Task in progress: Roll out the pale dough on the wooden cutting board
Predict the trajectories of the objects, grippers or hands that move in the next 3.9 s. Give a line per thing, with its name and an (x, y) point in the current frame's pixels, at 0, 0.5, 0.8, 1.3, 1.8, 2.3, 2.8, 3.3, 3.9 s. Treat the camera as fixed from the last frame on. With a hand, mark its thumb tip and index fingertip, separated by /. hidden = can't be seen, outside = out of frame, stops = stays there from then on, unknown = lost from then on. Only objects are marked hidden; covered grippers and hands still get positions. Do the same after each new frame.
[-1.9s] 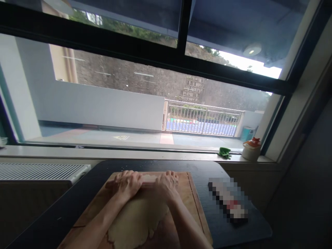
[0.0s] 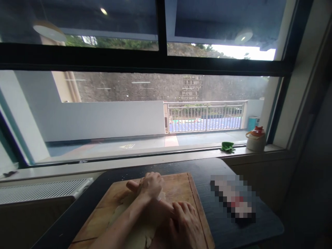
wooden rolling pin with red label: (157, 203) (153, 210) (156, 207) (162, 199) (157, 203) (163, 197) (159, 202) (164, 196) (157, 202)
right hand: (174, 220)/(172, 209) (171, 220)/(170, 212) (174, 219)/(171, 208) (174, 217)/(172, 204) (175, 218)/(172, 209) (175, 216)/(174, 202) (174, 219)/(172, 208) (177, 217)/(175, 200) (173, 220)/(171, 211)

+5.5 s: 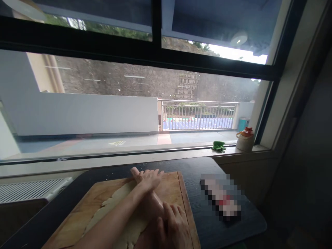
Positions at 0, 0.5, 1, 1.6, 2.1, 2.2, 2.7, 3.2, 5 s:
wooden rolling pin with red label: (154, 198) (149, 203) (150, 200) (151, 199) (149, 204) (151, 199) (153, 200) (149, 202) (154, 198)
left hand: (163, 172)/(159, 174) (153, 180)/(152, 181) (154, 178)/(153, 176) (159, 176)/(156, 179) (153, 179)/(152, 177) (158, 178)/(155, 173) (161, 175)/(156, 177) (153, 180)/(151, 179) (163, 172)/(159, 177)
right hand: (163, 219)/(162, 204) (157, 226)/(158, 217) (160, 223)/(160, 208) (159, 223)/(160, 208) (157, 225)/(159, 215) (160, 223)/(161, 209) (160, 222)/(161, 207) (158, 226)/(159, 215) (158, 226)/(161, 206)

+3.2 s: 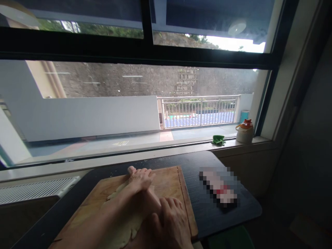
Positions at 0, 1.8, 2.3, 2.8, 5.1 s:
left hand: (153, 175)/(152, 175) (163, 167)/(159, 172) (145, 178)/(148, 178) (160, 170)/(157, 173) (154, 172)/(154, 174)
right hand: (158, 215)/(159, 206) (158, 216)/(160, 198) (153, 221)/(157, 213) (158, 217)/(161, 197) (153, 225)/(156, 213)

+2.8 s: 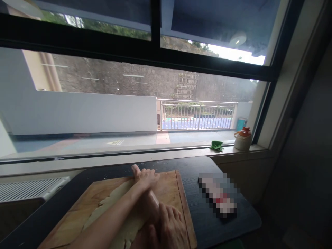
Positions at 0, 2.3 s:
wooden rolling pin with red label: (152, 199) (147, 206)
left hand: (159, 174)/(154, 177) (152, 176)/(152, 178)
right hand: (155, 226)/(159, 204) (150, 235)/(153, 221)

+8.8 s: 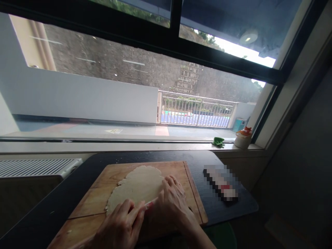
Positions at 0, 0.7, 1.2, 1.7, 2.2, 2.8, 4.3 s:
wooden rolling pin with red label: (145, 208) (143, 198) (145, 206) (143, 199) (134, 208) (132, 208) (159, 191)
left hand: (143, 211)/(142, 205) (142, 195)/(138, 200) (141, 206)/(139, 206) (144, 197)/(142, 200) (121, 194)/(121, 200) (125, 187)/(126, 176) (146, 171)/(146, 173)
right hand: (165, 192)/(161, 185) (155, 177)/(156, 175) (160, 187)/(159, 184) (155, 179)/(156, 179) (154, 206)/(154, 194) (150, 212)/(146, 206) (183, 198)/(179, 194)

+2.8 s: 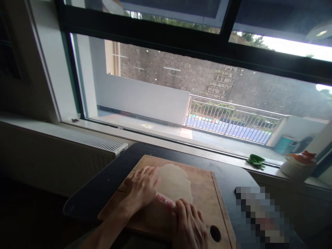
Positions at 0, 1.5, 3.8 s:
wooden rolling pin with red label: (162, 199) (187, 194) (144, 187)
left hand: (158, 177)/(159, 168) (176, 169)/(175, 170) unknown
right hand: (179, 211)/(176, 203) (213, 211)/(208, 205) (160, 163)/(159, 157)

